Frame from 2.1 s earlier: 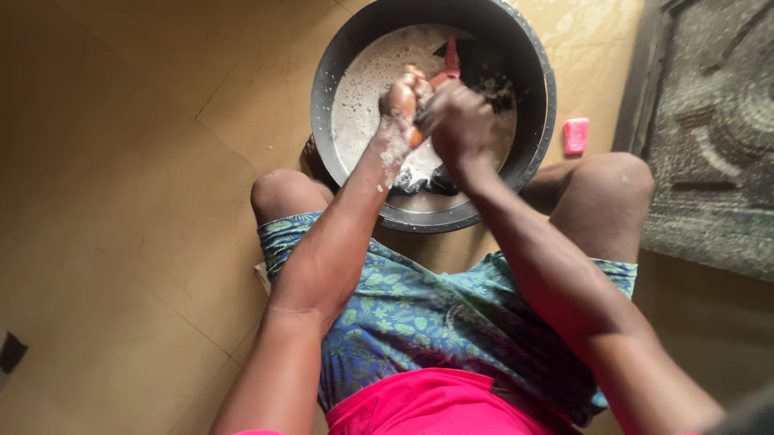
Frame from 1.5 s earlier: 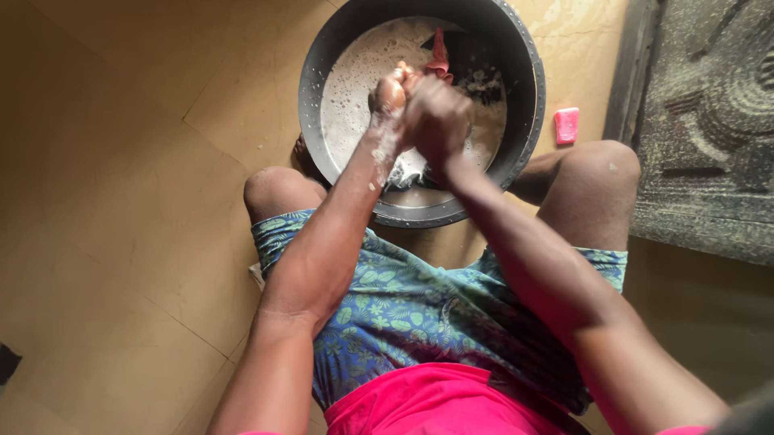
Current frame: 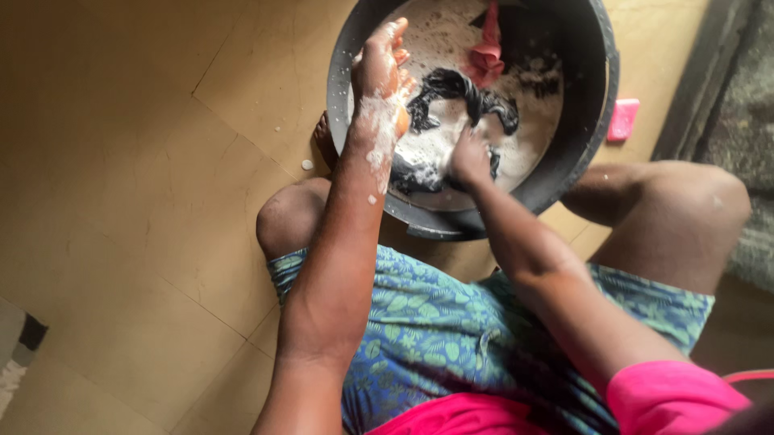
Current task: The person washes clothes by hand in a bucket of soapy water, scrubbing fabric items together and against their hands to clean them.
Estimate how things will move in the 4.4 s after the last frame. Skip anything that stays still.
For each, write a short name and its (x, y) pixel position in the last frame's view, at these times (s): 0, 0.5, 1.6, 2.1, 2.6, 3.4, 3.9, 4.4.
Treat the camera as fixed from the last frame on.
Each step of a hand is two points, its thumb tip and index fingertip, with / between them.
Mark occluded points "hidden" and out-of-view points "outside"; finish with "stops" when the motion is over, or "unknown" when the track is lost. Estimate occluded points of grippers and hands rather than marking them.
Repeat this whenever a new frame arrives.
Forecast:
small black wet cloth: (457, 92) (448, 103) (455, 108) (449, 106) (453, 105) (459, 105) (453, 96) (440, 109)
left hand: (396, 27)/(398, 35) (429, 40)/(431, 55) (448, 74)/(462, 86) (439, 72)/(456, 85) (440, 69)/(459, 83) (447, 71)/(471, 84) (438, 66)/(457, 79) (445, 61)/(454, 61)
right hand: (453, 135)/(465, 115) (483, 93)/(470, 88) (433, 137)/(442, 154) (469, 86)/(466, 89) (480, 59)/(473, 72) (488, 45)/(481, 71) (447, 104)/(464, 99) (434, 121)/(438, 135)

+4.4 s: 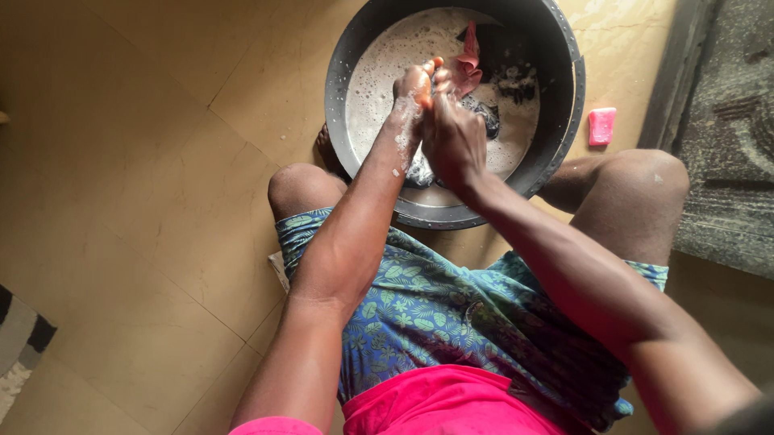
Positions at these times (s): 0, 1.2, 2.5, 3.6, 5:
small black wet cloth: (433, 92) (430, 64) (458, 87) (442, 72) (441, 78)
left hand: (436, 48)/(445, 47) (417, 27)/(444, 36) (449, 62)/(455, 64) (433, 40)/(446, 45) (428, 44)/(442, 55)
right hand: (428, 102)/(433, 116) (419, 84)/(425, 96) (480, 45)/(475, 68) (433, 87)/(437, 77) (431, 90)/(438, 80)

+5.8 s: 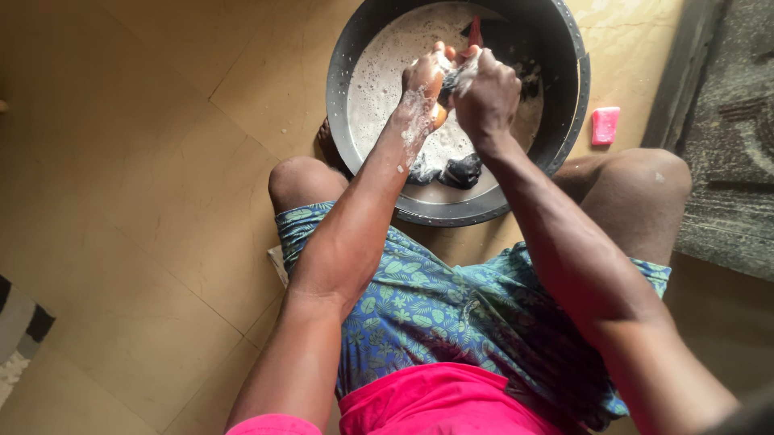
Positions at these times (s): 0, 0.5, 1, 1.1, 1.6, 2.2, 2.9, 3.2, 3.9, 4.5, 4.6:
small black wet cloth: (450, 83) (451, 87) (440, 85) (443, 84) (457, 79) (434, 79) (454, 81) (437, 78) (451, 76) (434, 81) (455, 85)
left hand: (434, 46)/(447, 55) (443, 44)/(456, 53) (440, 42)/(455, 47) (441, 48)/(455, 54) (442, 52)/(458, 54) (437, 31)/(446, 42) (440, 46)/(443, 64) (426, 27)/(434, 46) (439, 40)/(444, 59) (427, 25)/(439, 55) (438, 38)/(442, 67)
right hand: (471, 61)/(465, 69) (466, 69)/(463, 90) (436, 96)/(444, 116) (453, 68)/(455, 90) (467, 48)/(467, 73) (439, 83)/(442, 102) (465, 43)/(466, 71) (429, 86)/(442, 109) (460, 50)/(460, 74) (438, 86)/(446, 110) (476, 48)/(470, 71)

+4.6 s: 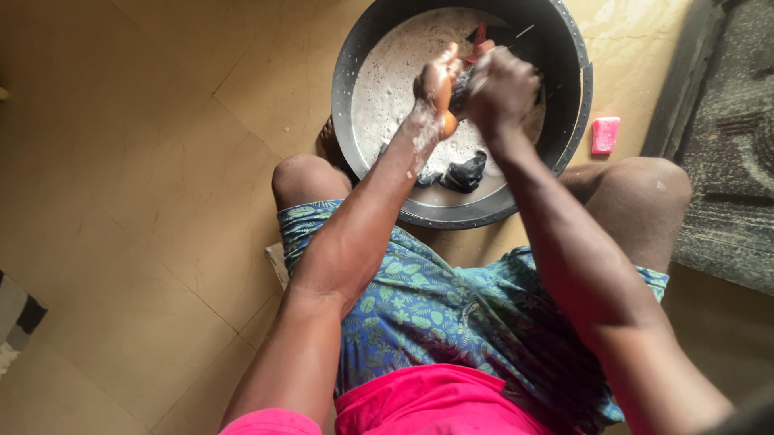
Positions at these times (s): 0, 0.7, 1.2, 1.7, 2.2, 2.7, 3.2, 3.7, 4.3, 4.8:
small black wet cloth: (462, 89) (467, 78) (451, 93) (468, 87) (459, 85) (460, 94) (469, 93) (449, 77) (461, 96) (452, 64)
left hand: (447, 43)/(449, 71) (446, 16)/(442, 51) (442, 39)/(449, 59) (447, 42)/(455, 59) (443, 31)/(438, 59) (440, 41)/(447, 71) (459, 67)/(470, 80) (452, 47)/(463, 56) (453, 63)/(460, 76) (440, 49)/(458, 61)
right hand: (484, 54)/(477, 76) (479, 43)/(483, 72) (451, 74)/(460, 91) (494, 38)/(484, 58) (485, 38)/(490, 67) (467, 70)/(461, 90) (468, 75)/(465, 75) (445, 99)/(451, 107) (472, 72)/(470, 87) (450, 81)/(456, 105)

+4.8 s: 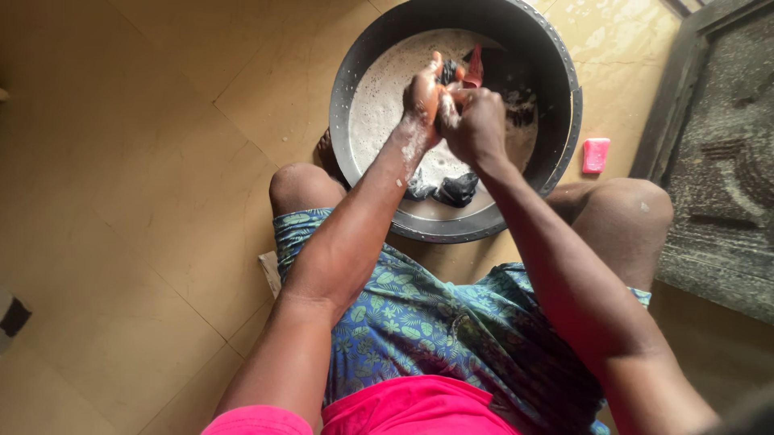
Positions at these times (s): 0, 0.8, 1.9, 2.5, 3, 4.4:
small black wet cloth: (449, 76) (458, 93) (457, 82) (443, 84) (457, 87) (454, 100)
left hand: (437, 61)/(454, 73) (450, 76)/(461, 85) (445, 56)/(471, 65) (442, 59)/(458, 73) (454, 68)/(469, 82) (445, 73)/(457, 80)
right hand: (447, 93)/(452, 116) (458, 83)/(463, 98) (447, 103)/(458, 93) (448, 108)/(452, 125) (458, 93)/(462, 111) (468, 86)/(468, 101)

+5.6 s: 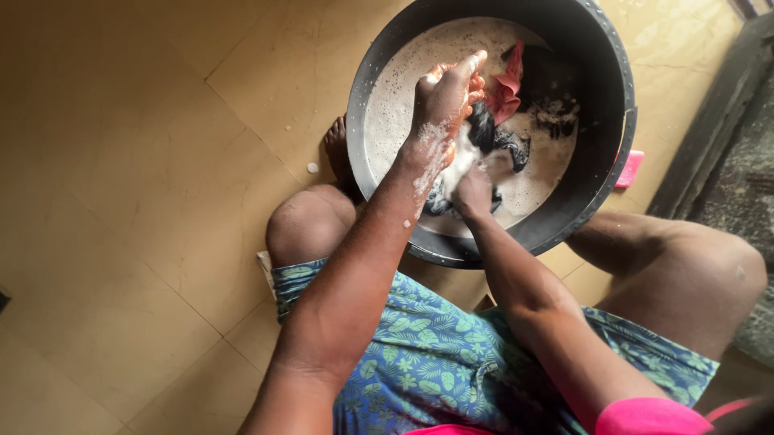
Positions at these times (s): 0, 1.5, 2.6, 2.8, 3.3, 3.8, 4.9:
small black wet cloth: (481, 128) (476, 122) (476, 92) (491, 106) (500, 114) (498, 90) (473, 104)
left hand: (476, 56)/(472, 77) (468, 84)/(489, 97) (469, 48)/(494, 70) (477, 55)/(493, 85) (488, 70)/(498, 91) (485, 64)/(509, 86) (475, 64)/(487, 79)
right hand: (462, 170)/(461, 165) (498, 97)/(507, 103) (467, 115)/(469, 138) (507, 79)/(512, 97) (540, 56)/(519, 94) (483, 124)/(492, 106) (474, 116)/(473, 128)

